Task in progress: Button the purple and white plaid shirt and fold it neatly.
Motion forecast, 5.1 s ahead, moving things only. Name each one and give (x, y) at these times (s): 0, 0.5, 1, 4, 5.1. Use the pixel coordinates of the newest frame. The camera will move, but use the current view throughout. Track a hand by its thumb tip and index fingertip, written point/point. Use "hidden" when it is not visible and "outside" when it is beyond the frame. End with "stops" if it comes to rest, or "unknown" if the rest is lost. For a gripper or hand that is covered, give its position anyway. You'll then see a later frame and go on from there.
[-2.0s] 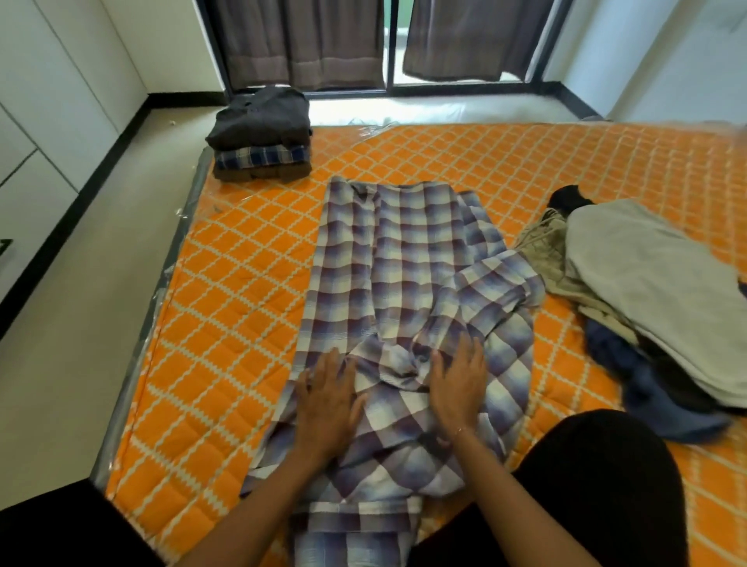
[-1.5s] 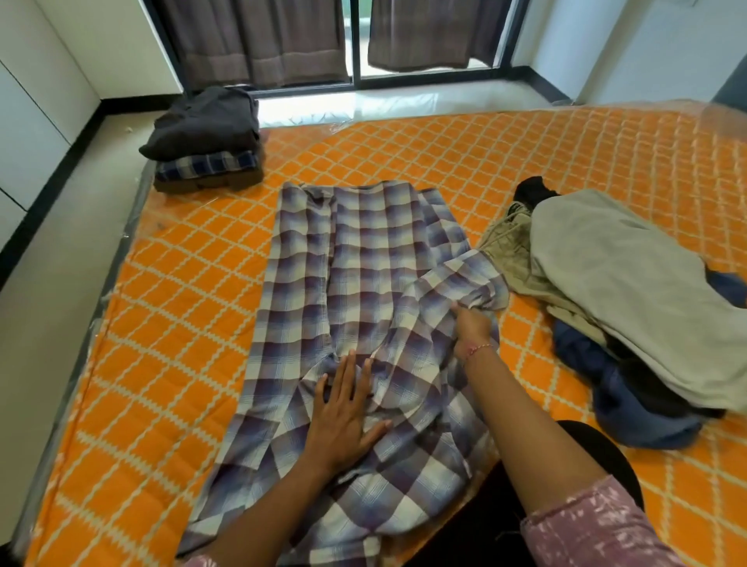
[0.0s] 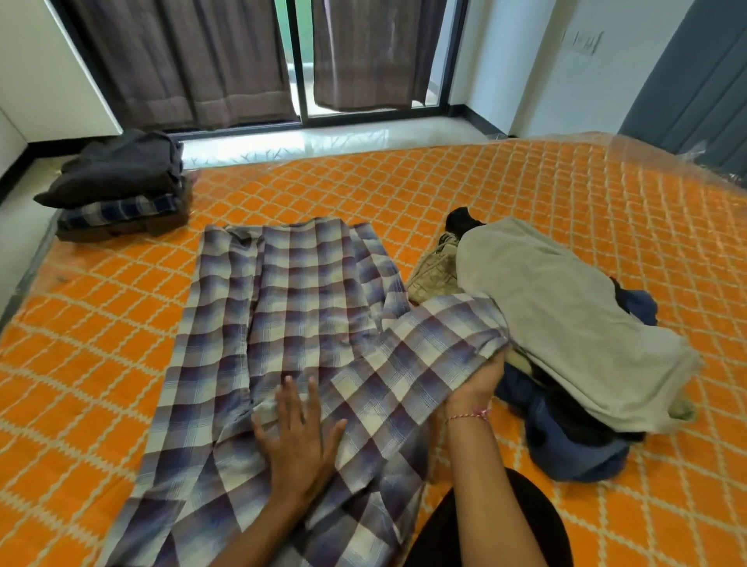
purple and white plaid shirt: hidden hidden (294, 342) (275, 389) (254, 411)

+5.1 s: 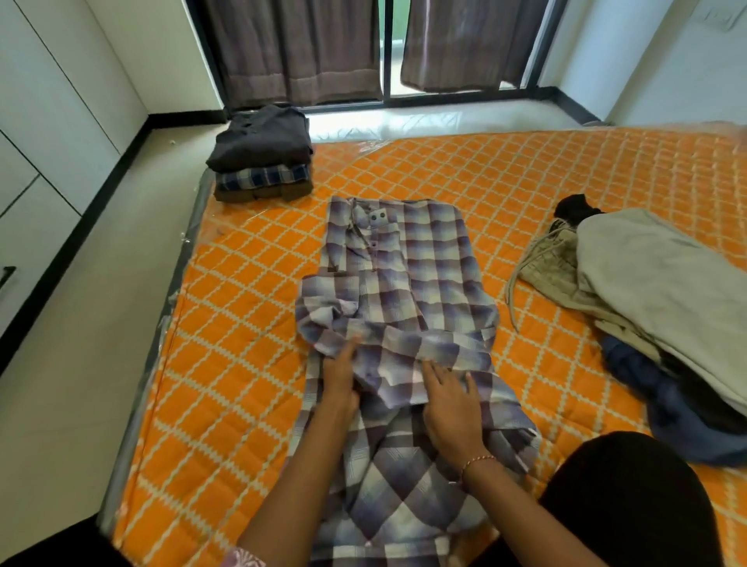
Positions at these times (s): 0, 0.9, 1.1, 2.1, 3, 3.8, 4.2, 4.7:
purple and white plaid shirt: (399, 357) (367, 378) (364, 378) (363, 387) (375, 355) (366, 321) (376, 334) (366, 352)
left hand: (353, 336)/(362, 332) (240, 344)/(260, 333) (256, 355)/(271, 343) (377, 424)/(354, 367) (392, 280)/(378, 271) (355, 212)/(349, 194) (374, 242)/(351, 230) (365, 266)/(357, 250)
right hand: (431, 405)/(422, 367) (409, 432)/(398, 401) (375, 440)/(368, 408) (363, 467)/(379, 401) (406, 279)/(411, 277) (348, 243)/(361, 228) (401, 238)/(403, 253) (369, 293)/(385, 280)

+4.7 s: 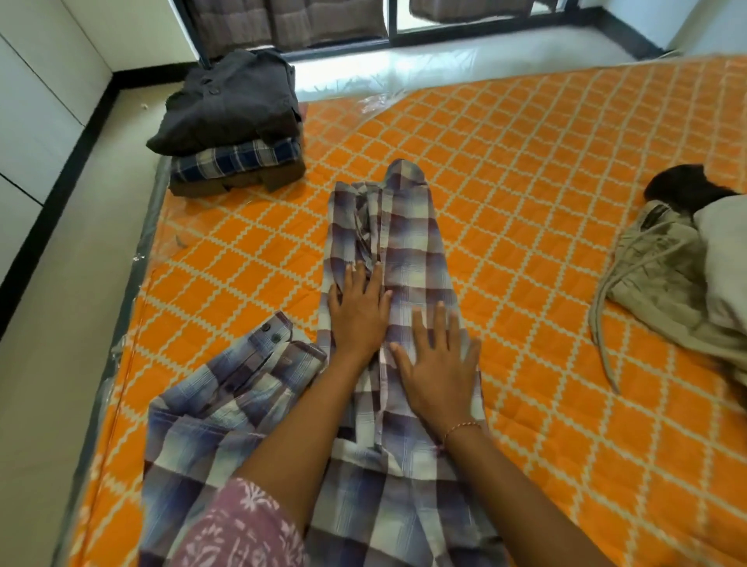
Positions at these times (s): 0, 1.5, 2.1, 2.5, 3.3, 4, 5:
purple and white plaid shirt: (391, 421) (368, 526) (372, 480) (380, 397) (399, 373) (399, 442) (403, 379)
left hand: (384, 290)/(371, 264) (155, 457)/(183, 423) (336, 462)/(317, 416) (352, 243)/(357, 255) (360, 241)/(356, 231) (419, 492)/(397, 446) (362, 240)/(328, 245)
right hand: (393, 340)/(414, 311) (169, 532)/(180, 455) (308, 329)/(287, 326) (379, 234)/(369, 231) (424, 225)/(428, 200) (400, 533)/(416, 465) (426, 240)/(449, 249)

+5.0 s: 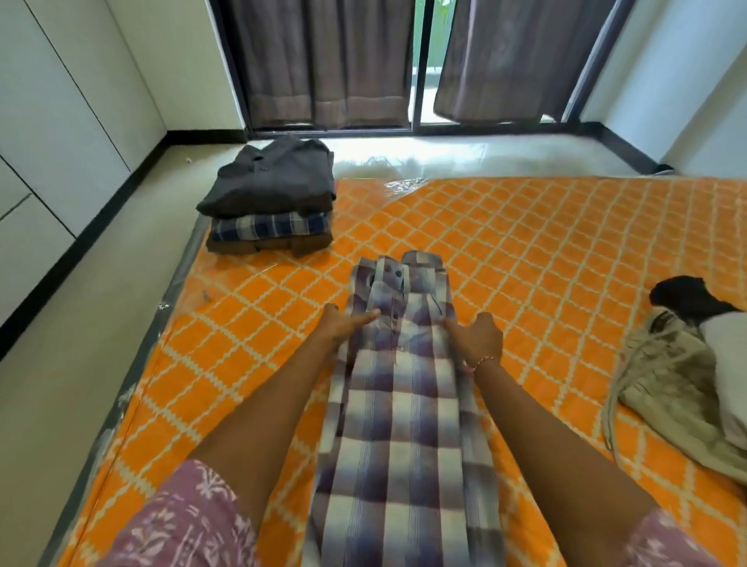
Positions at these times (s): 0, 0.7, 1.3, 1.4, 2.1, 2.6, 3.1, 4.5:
purple and white plaid shirt: (406, 462) (406, 440) outside outside outside outside (424, 533) (425, 529)
left hand: (379, 313)/(345, 313) (372, 299)/(366, 285) (361, 503)/(367, 465) (418, 543)/(397, 448) outside outside (346, 507)/(347, 514) (296, 434)/(305, 440)
right hand: (439, 319)/(461, 329) (436, 283)/(438, 277) (485, 528)/(452, 482) (433, 546)/(425, 473) outside outside (508, 524)/(506, 550) (541, 467)/(522, 494)

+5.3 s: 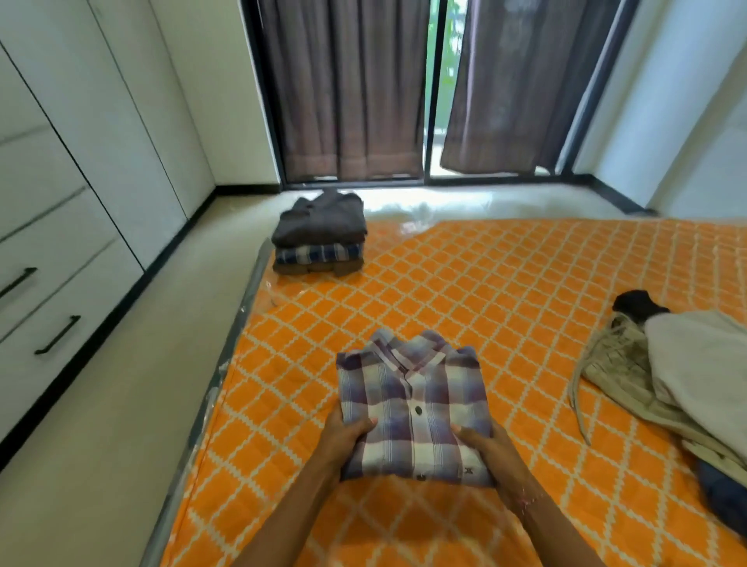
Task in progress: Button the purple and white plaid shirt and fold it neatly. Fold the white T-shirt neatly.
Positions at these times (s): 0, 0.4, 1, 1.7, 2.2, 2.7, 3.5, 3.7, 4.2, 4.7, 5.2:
purple and white plaid shirt: (414, 413) (353, 243) (319, 204) stops
white printed T-shirt: (703, 368) (703, 368) (703, 368) (703, 368) (703, 368) (740, 416) (543, 396) (471, 402) (400, 374) (375, 419) (368, 400)
left hand: (372, 411)/(365, 390) (320, 239)/(323, 228) (281, 222)/(281, 222) (366, 319)/(359, 282) (531, 383)/(515, 334) (654, 416)/(633, 375) (591, 366)/(611, 369) (533, 342)/(549, 352) (446, 364)/(422, 308) (378, 334)/(381, 358) (399, 364)/(398, 344)
right hand: (441, 417)/(446, 400) (379, 244)/(380, 237) (338, 203)/(350, 204) (406, 303)/(406, 270) (625, 424)/(624, 378) outside (654, 416)/(677, 366) (595, 378)/(589, 399) (448, 290)/(427, 298) (356, 521)/(342, 426) (430, 316)/(418, 330)

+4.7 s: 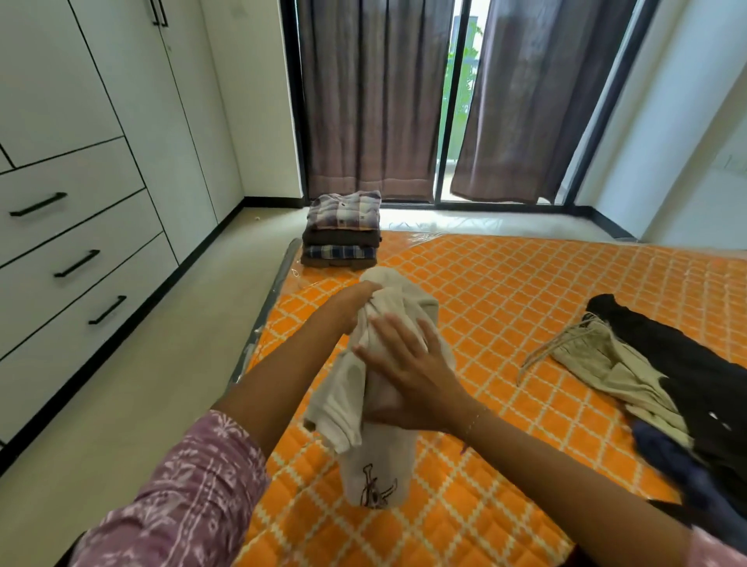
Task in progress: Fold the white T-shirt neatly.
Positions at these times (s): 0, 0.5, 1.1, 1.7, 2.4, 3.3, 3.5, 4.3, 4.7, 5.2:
white printed T-shirt: (379, 386) (374, 369) (385, 350) (390, 326) (411, 301) (426, 236) (422, 272) (424, 205) (449, 192) (429, 335)
left hand: (389, 290)/(390, 305) (403, 292)/(403, 289) (397, 263)/(401, 263) (343, 231)/(344, 232) (302, 196)/(301, 202) (332, 136)/(331, 113) (328, 167)/(321, 172) (402, 106)/(408, 110) (366, 185)/(364, 186) (326, 395)/(322, 394)
right hand: (367, 399)/(362, 336) (426, 280)/(417, 289) (402, 247)/(396, 262) (437, 228)/(433, 232) (513, 183)/(505, 187) (547, 115)/(554, 98) (545, 148)/(543, 150) (543, 59)/(538, 78) (541, 183)/(552, 168) (499, 423)/(508, 386)

